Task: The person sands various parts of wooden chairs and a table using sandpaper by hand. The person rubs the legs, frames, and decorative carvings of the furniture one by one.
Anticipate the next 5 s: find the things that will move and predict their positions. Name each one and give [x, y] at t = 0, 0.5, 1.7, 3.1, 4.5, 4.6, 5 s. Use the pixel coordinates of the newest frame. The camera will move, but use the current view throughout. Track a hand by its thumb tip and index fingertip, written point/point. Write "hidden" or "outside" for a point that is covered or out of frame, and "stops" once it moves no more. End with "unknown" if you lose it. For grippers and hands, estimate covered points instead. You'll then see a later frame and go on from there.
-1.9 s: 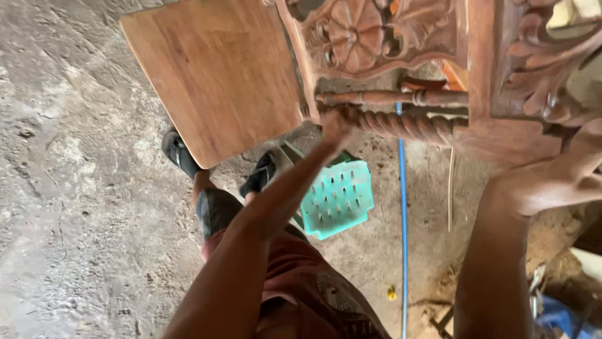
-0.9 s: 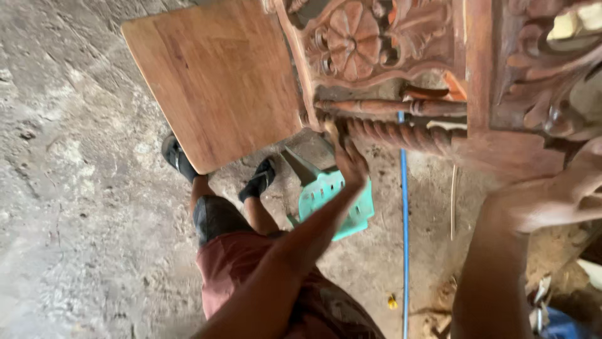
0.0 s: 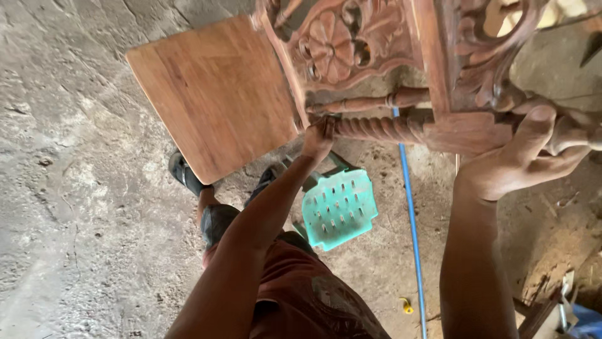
carved wooden chair with pale sanded seat: [303, 75] [288, 59] [310, 70] [316, 112] [255, 70] [256, 64] [251, 60]
folded yellow-gray sandpaper: [327, 125] [286, 100] [339, 117] [172, 108] outside outside outside
left hand: [340, 119]/[346, 118] [306, 113]/[309, 113] [355, 139]/[360, 121] [183, 123]/[178, 99] outside outside [376, 2]/outside
right hand: [550, 111]/[560, 105] [555, 107]/[574, 98] [569, 106]/[584, 98] [498, 115]/[505, 80] [435, 86]/[457, 62] [446, 77]/[453, 63] [442, 70]/[458, 51]

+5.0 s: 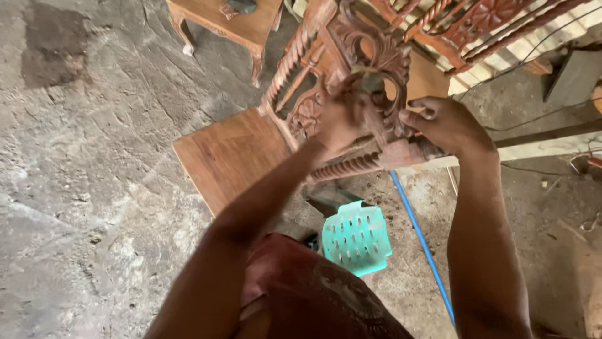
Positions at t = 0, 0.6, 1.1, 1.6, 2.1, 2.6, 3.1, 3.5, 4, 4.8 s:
carved wooden chair with pale sanded seat: [296, 128] [304, 125] [308, 121] [314, 122] [318, 123] [315, 123] [314, 118] [317, 120] [316, 120] [312, 124]
folded yellow-gray sandpaper: [356, 85] [328, 126] [341, 109] [365, 119] [363, 140] [334, 173] [357, 155] [366, 160] [372, 149] [356, 161]
left hand: [358, 95]/[364, 80] [342, 129]/[344, 120] [371, 133]/[367, 107] [384, 132]/[382, 108] [375, 154]/[389, 135] [337, 174]/[340, 164] [352, 156]/[357, 156] [367, 160]/[368, 159] [370, 151]/[374, 147] [356, 174]/[356, 168]
right hand: [400, 121]/[412, 113] [432, 92]/[418, 105] [434, 93]/[427, 110] [447, 88]/[434, 96] [458, 88]/[446, 93] [460, 90]/[449, 92] [449, 97]/[440, 97] [447, 93]/[439, 95] [446, 96]/[440, 93] [443, 89]/[431, 94]

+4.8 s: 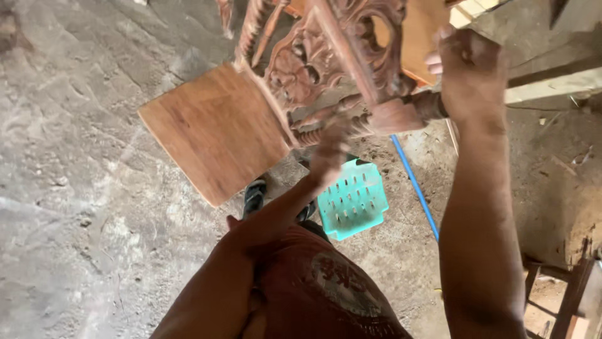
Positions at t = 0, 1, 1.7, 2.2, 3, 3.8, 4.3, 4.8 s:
folded yellow-gray sandpaper: [346, 128] [317, 129] [341, 95] [325, 99] [295, 160] [282, 297] [299, 322] [129, 304]
left hand: [346, 143]/[346, 136] [314, 140]/[315, 134] [330, 102]/[331, 93] [321, 106]/[324, 108] [287, 162]/[287, 164] [285, 313]/[280, 306] [239, 334]/[238, 314] outside
right hand: [451, 34]/[435, 42] [462, 78]/[448, 81] [435, 85]/[432, 85] [437, 99]/[441, 92] [523, 117]/[522, 112] [278, 298]/[303, 267] [296, 326]/[298, 316] [132, 317]/[137, 302]

